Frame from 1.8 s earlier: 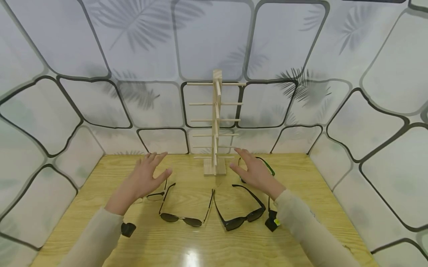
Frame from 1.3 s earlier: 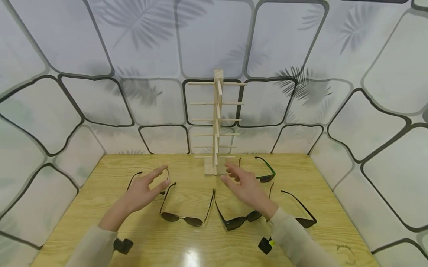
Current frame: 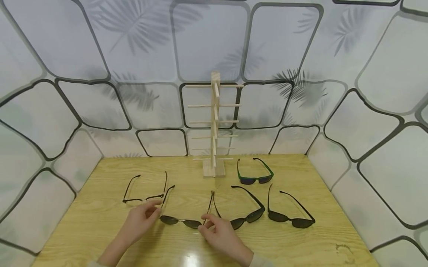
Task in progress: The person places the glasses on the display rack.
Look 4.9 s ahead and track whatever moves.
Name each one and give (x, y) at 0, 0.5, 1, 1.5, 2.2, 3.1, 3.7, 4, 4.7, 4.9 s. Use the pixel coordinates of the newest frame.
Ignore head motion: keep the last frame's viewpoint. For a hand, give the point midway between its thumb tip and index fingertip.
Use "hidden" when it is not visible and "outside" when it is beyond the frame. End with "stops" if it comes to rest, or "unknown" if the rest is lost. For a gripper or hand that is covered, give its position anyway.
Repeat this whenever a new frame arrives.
metal-frame aviator sunglasses: (181, 220) (182, 220) (182, 220) (184, 215) (196, 201) (209, 182) (214, 171) (215, 168) (215, 163) (215, 163)
left hand: (163, 205) (166, 210) (166, 210) (168, 206) (180, 192) (191, 176) (196, 167) (197, 164) (198, 158) (197, 158)
right hand: (199, 222) (198, 224) (199, 223) (202, 215) (215, 200) (228, 180) (232, 168) (233, 165) (234, 158) (234, 159)

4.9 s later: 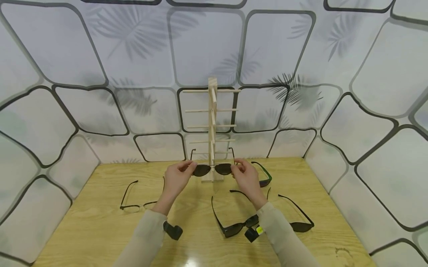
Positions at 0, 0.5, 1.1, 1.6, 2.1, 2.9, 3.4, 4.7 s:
left hand: (195, 162) (196, 161) (197, 162) (197, 163) (197, 162) (192, 177) (206, 199) (224, 222)
right hand: (232, 162) (231, 161) (231, 163) (230, 164) (231, 163) (249, 179) (252, 189) (248, 196)

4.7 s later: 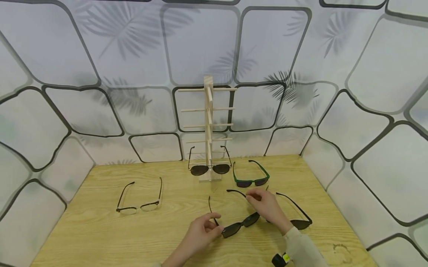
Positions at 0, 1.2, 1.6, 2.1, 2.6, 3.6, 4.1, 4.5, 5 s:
thick black-frame sunglasses: (241, 223) (235, 223) (232, 221) (227, 217) (225, 210) (218, 184) (213, 170) (212, 164) (211, 159)
left hand: (223, 222) (214, 216) (211, 213) (204, 205) (201, 198) (193, 172) (189, 158) (189, 153) (188, 149)
right hand: (246, 196) (244, 197) (243, 195) (242, 192) (242, 187) (239, 170) (234, 159) (233, 154) (231, 150)

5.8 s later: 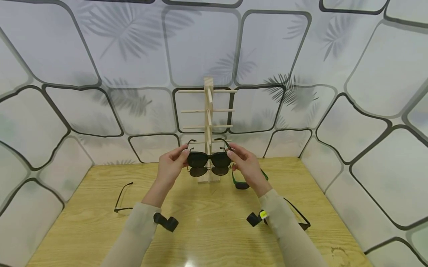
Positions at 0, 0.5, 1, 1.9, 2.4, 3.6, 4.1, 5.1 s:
left hand: (188, 148) (188, 147) (187, 147) (185, 147) (171, 162) (118, 190) (109, 196) (114, 201)
right hand: (229, 148) (228, 148) (228, 147) (232, 148) (230, 162) (181, 193) (170, 196) (159, 199)

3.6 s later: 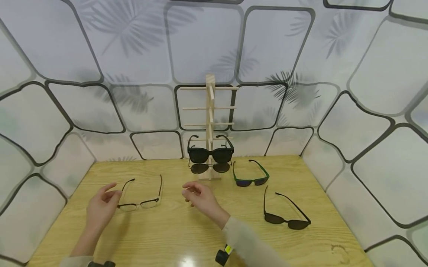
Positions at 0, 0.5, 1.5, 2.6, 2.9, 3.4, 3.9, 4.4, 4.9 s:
clear-lens eyeglasses: (138, 204) (138, 204) (139, 204) (140, 204) (139, 201) (138, 185) (147, 175) (161, 162) (179, 157)
left hand: (120, 187) (111, 192) (116, 197) (122, 199) (124, 195) (119, 179) (124, 168) (139, 154) (156, 147)
right hand: (183, 189) (172, 193) (161, 196) (156, 198) (157, 194) (157, 177) (163, 164) (180, 153) (197, 149)

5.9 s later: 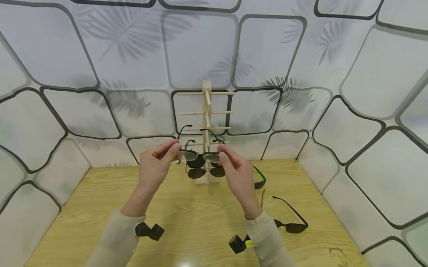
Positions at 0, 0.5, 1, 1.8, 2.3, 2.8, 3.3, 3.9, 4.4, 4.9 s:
clear-lens eyeglasses: (201, 154) (205, 151) (207, 147) (207, 143) stops
left hand: (180, 143) (185, 139) (188, 137) (187, 135) (189, 134) (189, 136) (190, 136) (190, 136) (186, 137) (189, 162)
right hand: (220, 149) (225, 148) (227, 143) (225, 136) (225, 135) (224, 137) (224, 137) (225, 137) (229, 137) (243, 148)

